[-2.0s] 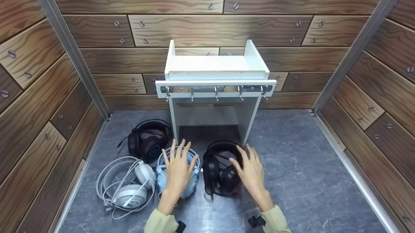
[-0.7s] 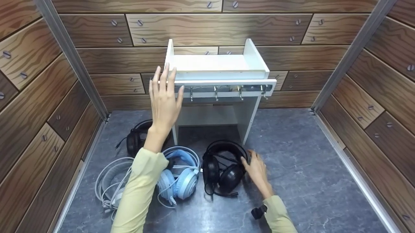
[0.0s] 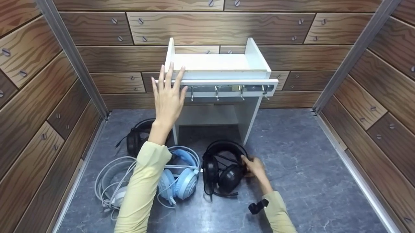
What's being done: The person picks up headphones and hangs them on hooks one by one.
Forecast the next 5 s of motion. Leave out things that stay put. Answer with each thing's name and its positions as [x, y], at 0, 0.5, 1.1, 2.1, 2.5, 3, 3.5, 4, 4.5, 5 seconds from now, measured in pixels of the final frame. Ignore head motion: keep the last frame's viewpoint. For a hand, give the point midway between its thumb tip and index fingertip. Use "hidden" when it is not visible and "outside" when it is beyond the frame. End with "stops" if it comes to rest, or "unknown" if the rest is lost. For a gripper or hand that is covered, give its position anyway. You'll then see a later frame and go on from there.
black headphones: [224, 167] [224, 167] [225, 166] [239, 156] [246, 150] [259, 138] [261, 131] [260, 128] [260, 123] [259, 123]
right hand: [248, 161] [251, 157] [254, 154] [268, 143] [275, 137] [291, 127] [294, 120] [291, 119] [289, 116] [291, 115]

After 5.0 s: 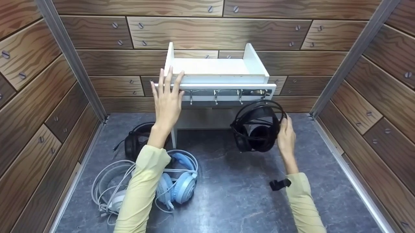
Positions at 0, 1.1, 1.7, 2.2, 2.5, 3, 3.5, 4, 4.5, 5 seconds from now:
left hand: [191, 86] [191, 87] [191, 87] [190, 87] [190, 87] [187, 93] [182, 125] [176, 148] [170, 157] [166, 164]
right hand: [288, 119] [284, 108] [266, 89] [252, 80] [251, 80] [251, 80] [252, 80] [248, 81] stops

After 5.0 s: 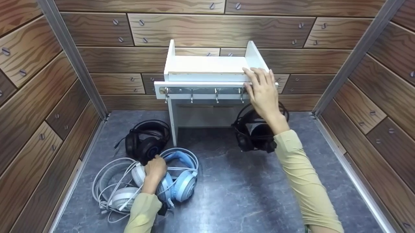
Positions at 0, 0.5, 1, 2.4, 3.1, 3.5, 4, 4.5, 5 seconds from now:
light blue headphones: [178, 175] [182, 176] [184, 177] [205, 162] [229, 149] [237, 140] [239, 136] [235, 133] [235, 133]
left hand: [167, 162] [172, 160] [175, 156] [191, 141] [212, 128] [218, 121] [221, 117] stops

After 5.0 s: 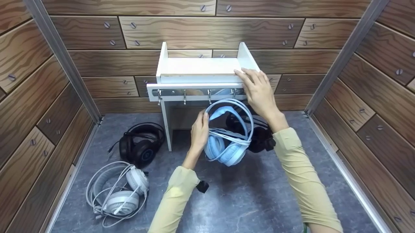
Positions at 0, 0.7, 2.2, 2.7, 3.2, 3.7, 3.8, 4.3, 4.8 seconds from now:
left hand: [213, 115] [207, 120] [147, 156] [121, 172] [104, 198] [96, 203] [96, 203] [100, 202] [96, 201]

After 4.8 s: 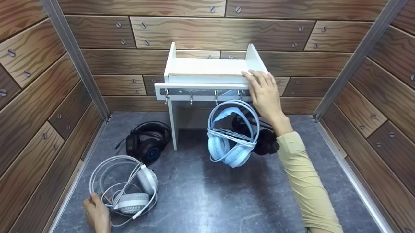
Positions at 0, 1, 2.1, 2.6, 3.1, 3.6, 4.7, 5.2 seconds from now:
white headphones: [124, 186] [135, 176] [173, 160] [191, 147] [209, 138] [215, 137] [209, 137] [210, 137]
left hand: [101, 196] [111, 176] [152, 144] [172, 129] [191, 117] [199, 116] [198, 121] [198, 120]

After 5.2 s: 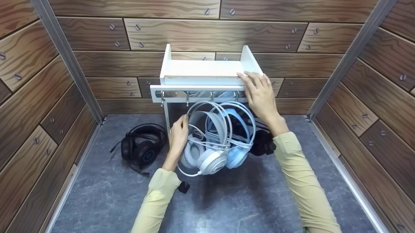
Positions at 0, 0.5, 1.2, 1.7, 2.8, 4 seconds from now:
black headphones with blue logo: [143, 145] [143, 145] [143, 145] [143, 145] [144, 149] [147, 170]
left hand: [194, 122] [197, 121] [189, 121] [157, 130] [156, 153] [166, 174]

